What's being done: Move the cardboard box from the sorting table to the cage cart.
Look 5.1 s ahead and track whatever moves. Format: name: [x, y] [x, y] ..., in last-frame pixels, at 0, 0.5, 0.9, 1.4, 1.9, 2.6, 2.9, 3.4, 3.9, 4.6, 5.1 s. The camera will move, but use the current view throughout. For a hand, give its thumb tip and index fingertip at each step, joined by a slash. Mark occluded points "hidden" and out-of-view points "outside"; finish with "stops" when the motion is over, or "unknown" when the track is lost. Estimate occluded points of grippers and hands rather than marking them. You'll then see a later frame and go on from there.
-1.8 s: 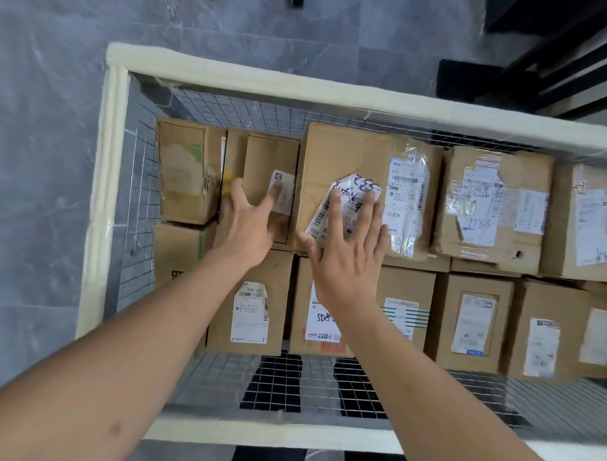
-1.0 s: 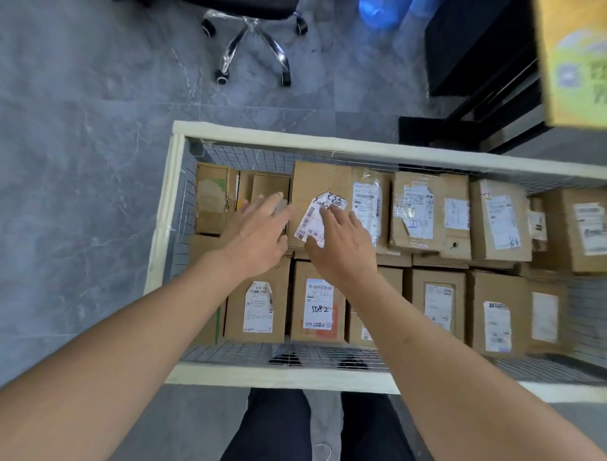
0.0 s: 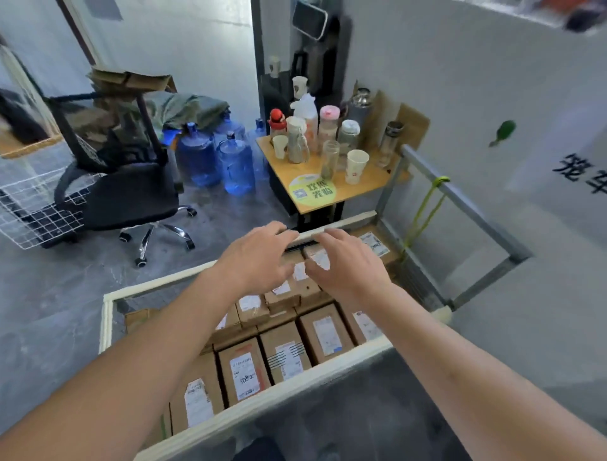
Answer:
left hand: [295, 259]/[299, 228] [456, 251]/[467, 215] [604, 284]/outside outside outside outside unknown
right hand: [305, 259]/[313, 237] [464, 252]/[477, 224] outside outside outside unknown

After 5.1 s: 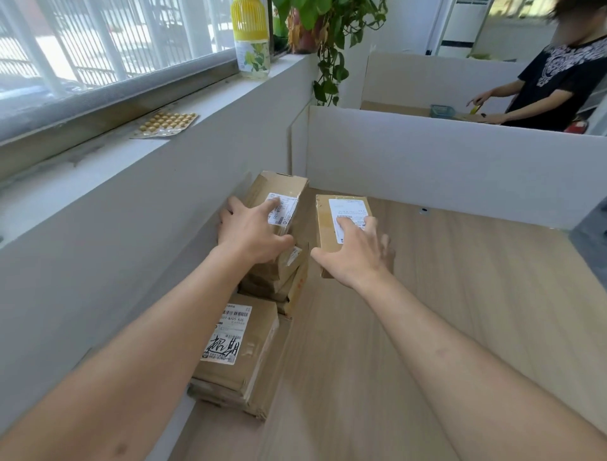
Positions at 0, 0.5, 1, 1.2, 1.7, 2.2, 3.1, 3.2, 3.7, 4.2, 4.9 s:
flat cardboard box with large white label: [343, 231] [356, 280] [337, 428] outside outside hidden hidden hidden hidden hidden hidden
flat cardboard box with small barcode label: [273, 207] [271, 279] outside outside outside hidden hidden hidden hidden hidden hidden
left hand: [293, 237]/[276, 201] [306, 330]/[279, 277] outside outside outside unknown
right hand: [316, 250]/[339, 223] [336, 323]/[350, 272] outside/[331, 431] outside outside unknown

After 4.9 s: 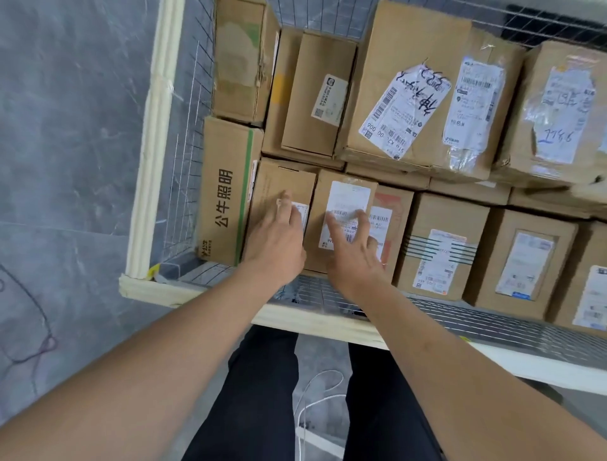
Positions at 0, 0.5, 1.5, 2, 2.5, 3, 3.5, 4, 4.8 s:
flat cardboard box with large white label: [341, 219] [335, 229] [335, 229] [335, 229] hidden hidden hidden hidden hidden
left hand: [301, 245]/[294, 200] [300, 235]/[310, 203] unknown
right hand: [342, 266]/[330, 214] [334, 244]/[333, 218] unknown

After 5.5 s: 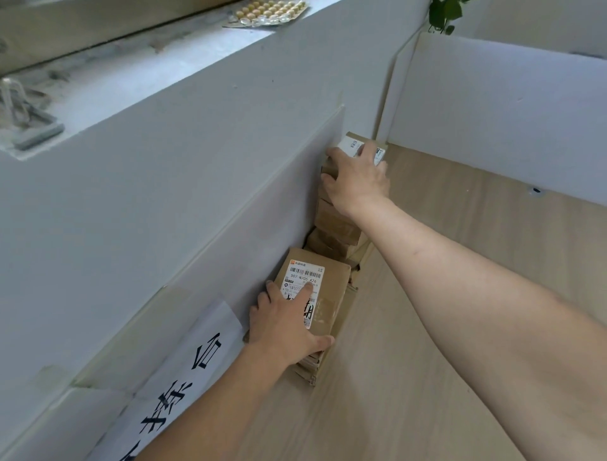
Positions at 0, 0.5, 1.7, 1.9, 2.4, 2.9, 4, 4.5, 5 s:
cardboard box with black handwriting on label: [305, 299] [307, 300] outside outside outside hidden hidden hidden hidden
small cube-shaped cardboard box: [355, 163] [363, 181] [458, 434] outside outside outside hidden hidden hidden
left hand: [334, 339]/[308, 280] [336, 341]/[308, 277] outside outside outside unknown
right hand: [326, 174]/[331, 156] [339, 186]/[360, 152] outside/[448, 403] outside outside unknown

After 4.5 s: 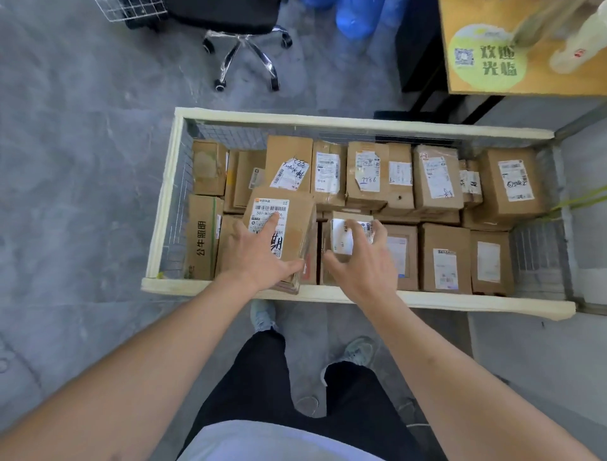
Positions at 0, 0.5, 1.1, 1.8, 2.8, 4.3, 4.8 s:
cardboard box with black handwriting on label: [277, 233] [227, 226] [227, 237] [227, 237] [200, 267] hidden hidden
small cube-shaped cardboard box: [350, 241] [280, 231] [271, 244] [269, 248] [253, 277] hidden hidden
left hand: [306, 261]/[275, 211] [257, 245]/[227, 211] [251, 265]/[225, 221] [253, 261]/[245, 219] [286, 194]/[294, 153] unknown
right hand: [326, 251]/[349, 222] [264, 245]/[277, 216] [263, 252]/[270, 229] [263, 253]/[272, 226] [299, 202]/[319, 170] unknown

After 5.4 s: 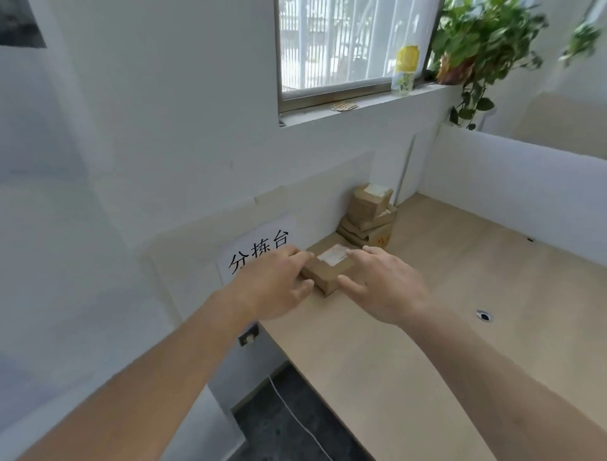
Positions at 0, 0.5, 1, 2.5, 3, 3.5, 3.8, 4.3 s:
wide flat taped cardboard box: [332, 263] [332, 263] [332, 263] [339, 262] [324, 269] [288, 314] [270, 366] [225, 444]
left hand: [313, 277]/[315, 251] [339, 251]/[340, 233] [324, 257]/[328, 249] [324, 272]/[324, 256] [314, 287]/[305, 266] [279, 342]/[266, 312] [258, 406]/[245, 365] outside/[196, 447]
right hand: [339, 273]/[346, 251] [368, 253]/[376, 240] [345, 257]/[352, 257] [338, 274]/[350, 263] [332, 284]/[341, 264] [298, 339]/[306, 308] [276, 406]/[286, 357] outside/[240, 424]

